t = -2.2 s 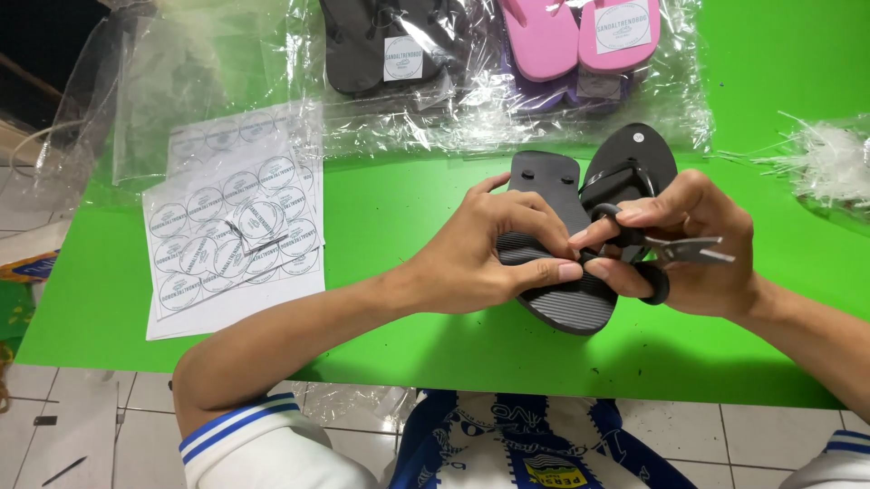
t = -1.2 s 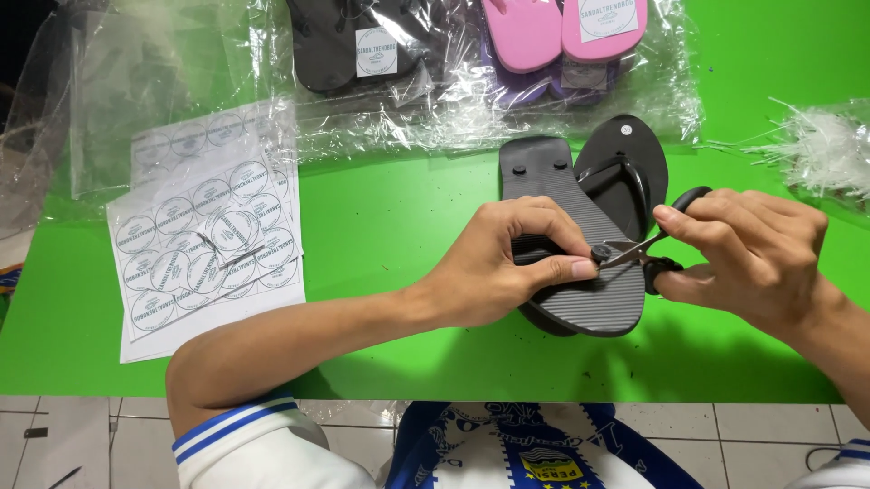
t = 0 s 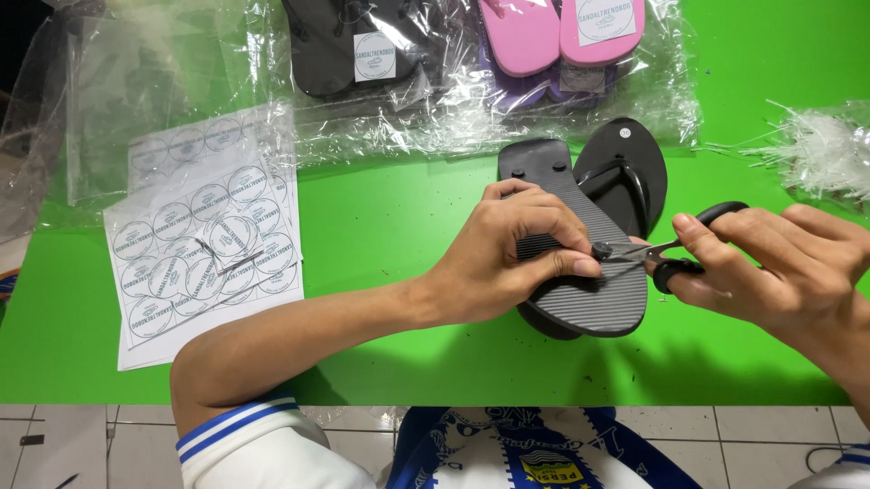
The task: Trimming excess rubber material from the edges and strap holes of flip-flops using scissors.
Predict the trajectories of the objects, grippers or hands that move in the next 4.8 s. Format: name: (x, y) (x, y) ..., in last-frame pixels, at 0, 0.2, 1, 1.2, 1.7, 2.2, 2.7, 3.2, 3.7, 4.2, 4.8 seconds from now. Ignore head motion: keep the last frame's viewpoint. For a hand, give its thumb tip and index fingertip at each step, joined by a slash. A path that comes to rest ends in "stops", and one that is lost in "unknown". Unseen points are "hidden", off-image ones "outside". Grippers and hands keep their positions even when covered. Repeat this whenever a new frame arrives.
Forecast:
left hand: (596, 269)/(587, 264) (598, 273)/(590, 267) (599, 273)/(587, 269) (598, 271)/(586, 269) (598, 275)/(592, 271) (597, 273)/(594, 273) (599, 271)/(592, 272) (598, 274)/(593, 275) (602, 277)/(595, 279) (603, 273)/(586, 270) (604, 269)/(592, 269)
right hand: (660, 263)/(677, 227) (656, 276)/(678, 234) (660, 264)/(671, 232) (654, 262)/(671, 236) (660, 266)/(673, 226) (664, 270)/(674, 234) (654, 277)/(675, 235) (661, 276)/(672, 238) (660, 279)/(671, 236) (668, 278)/(693, 235) (657, 265)/(690, 228)

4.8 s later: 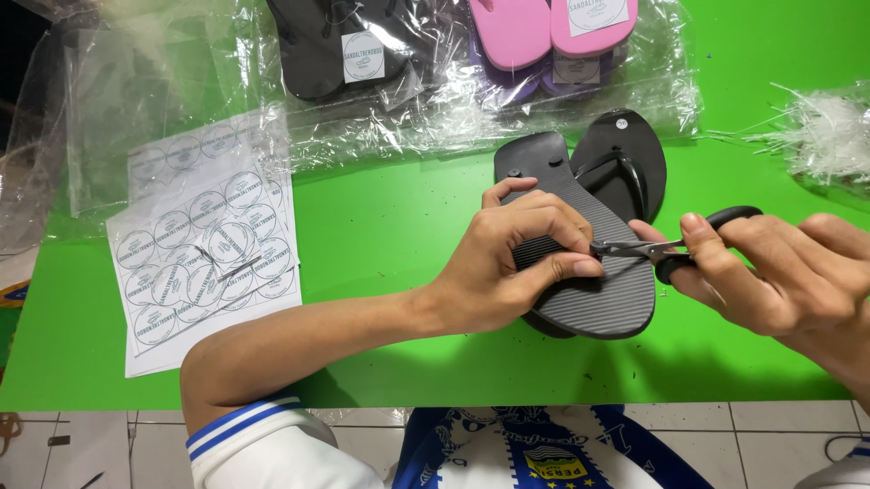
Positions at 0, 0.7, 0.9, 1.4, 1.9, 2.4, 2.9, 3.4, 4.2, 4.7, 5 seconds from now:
left hand: (595, 267)/(582, 267) (592, 260)/(591, 249) (591, 262)/(584, 255) (590, 256)/(584, 251) (591, 254)/(584, 253) (591, 252)/(595, 245) (590, 258)/(592, 251) stops
right hand: (654, 260)/(685, 221) (665, 267)/(681, 220) (666, 270)/(679, 222) (635, 227)/(689, 224) (634, 218)/(692, 225) (660, 246)/(682, 215) (684, 257)/(675, 225) (681, 253)/(677, 223) (681, 246)/(678, 224) (666, 246)/(686, 226) (648, 225)/(690, 232)

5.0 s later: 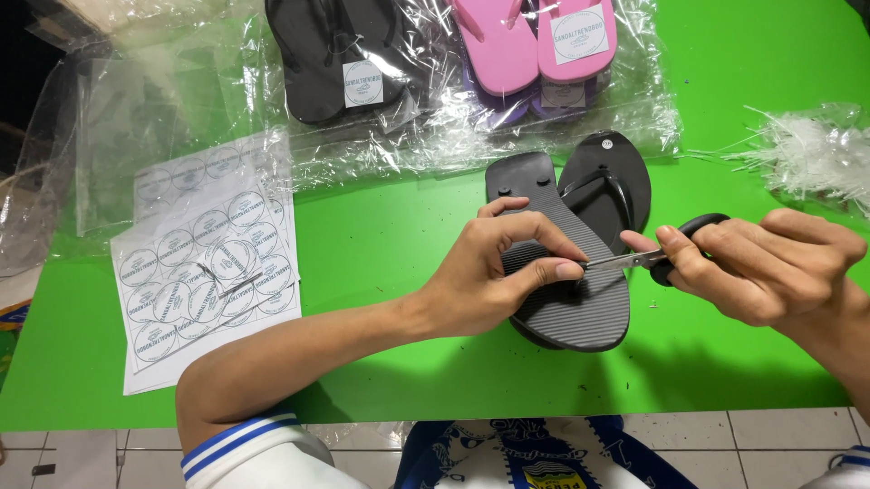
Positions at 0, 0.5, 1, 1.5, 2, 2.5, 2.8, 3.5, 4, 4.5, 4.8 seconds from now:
right hand: (632, 239)/(672, 245) (650, 260)/(655, 236) (653, 278)/(655, 237) (654, 273)/(657, 240) (654, 272)/(658, 235) (663, 271)/(659, 242) (649, 271)/(659, 234) (652, 266)/(662, 240) (653, 264)/(656, 238) (651, 273)/(658, 243) (650, 286)/(655, 241)

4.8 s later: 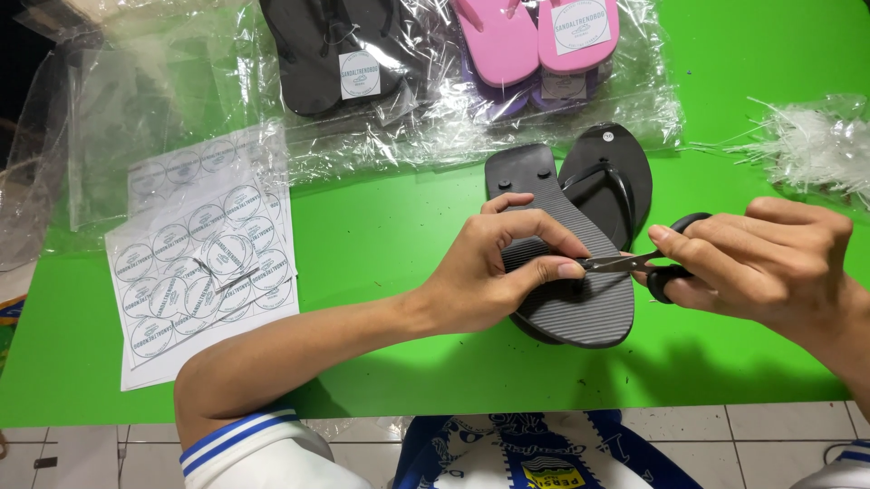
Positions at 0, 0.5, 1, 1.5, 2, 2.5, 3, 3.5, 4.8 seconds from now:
black-handled scissors: (644, 261) (646, 263) (653, 256) (668, 224) (647, 228) (610, 242) (591, 266) (619, 243) (614, 260)
plain black flip-flop: (557, 247) (556, 247) (557, 245) (535, 228) (539, 223) (527, 200) (558, 186) (570, 164) (584, 180)
left hand: (578, 266)/(581, 262) (578, 269)/(578, 262) (579, 276)/(581, 266) (539, 221)/(562, 199) (520, 158)/(527, 127) (497, 135)/(512, 106) (556, 105)/(578, 70) (480, 33)/(570, 24) (593, 150)/(592, 139)
right hand: (651, 280)/(657, 235) (659, 274)/(662, 243) (651, 256)/(665, 224) (650, 211)/(688, 180) (654, 180)/(637, 209) (580, 260)/(603, 211) (554, 297)/(553, 239) (570, 270)/(569, 220) (572, 278)/(602, 258)

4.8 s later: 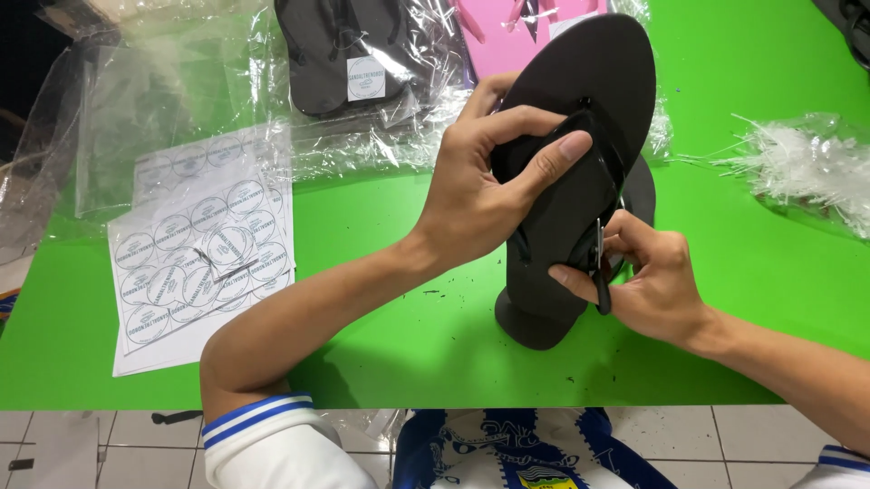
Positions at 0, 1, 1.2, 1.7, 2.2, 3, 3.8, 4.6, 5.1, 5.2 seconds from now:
black-handled scissors: (600, 258) (619, 243) (620, 242) (622, 242) (622, 241) (612, 251) (594, 269) (589, 266) stops
plain black flip-flop: (571, 177) (527, 267) (528, 266) (525, 268) (523, 267) (516, 253) stops
left hand: (576, 143)/(576, 135) (556, 239)/(568, 237) (556, 238)/(569, 240) (555, 238)/(568, 236) (556, 236)/(567, 238) (555, 226)/(561, 211) (551, 224)/(557, 222) (548, 220)/(554, 216) stops
right hand: (560, 274)/(588, 256) (603, 269)/(634, 231) (607, 260)/(635, 227) (618, 247)/(633, 226) (623, 242)/(634, 229) (587, 288)/(628, 259) (562, 293)/(603, 268) (558, 292)/(599, 276) stops

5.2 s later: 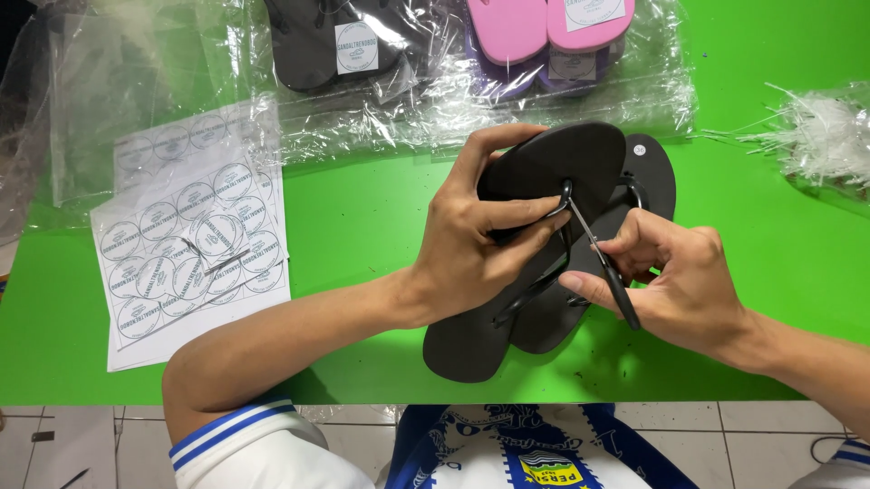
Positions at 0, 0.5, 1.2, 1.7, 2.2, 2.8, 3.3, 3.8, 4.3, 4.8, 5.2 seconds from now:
black-handled scissors: (602, 255) (610, 256) (668, 213) (684, 173) (646, 185) (690, 168) (760, 208) (753, 190) (733, 195) (704, 201) (685, 203)
plain black flip-flop: (521, 251) (529, 248) (518, 229) (460, 248) (433, 266) (430, 270) stops
black flip-flop with round size sticker: (595, 244) (595, 244) (595, 244) (595, 244) (595, 244) (595, 244) (595, 244) (595, 244) (589, 239) (553, 172) (550, 130)
left hand: (561, 215)/(569, 208) (567, 212)/(570, 197) (541, 167)/(524, 162) (474, 167)/(475, 157) (445, 194)/(437, 169) (425, 187)/(434, 180) (374, 164)/(419, 174) (535, 226)/(536, 191) (587, 193)/(577, 187) (524, 158)/(522, 145) (502, 147)/(482, 83)
right hand: (570, 286)/(613, 272) (575, 284)/(620, 265) (621, 235)/(662, 209) (650, 176)/(682, 137) (631, 211)/(655, 154) (659, 219)/(680, 126) (729, 262)/(721, 152) (738, 234)/(748, 193) (730, 226)/(724, 188) (737, 226)/(710, 177) (746, 221)/(692, 186)

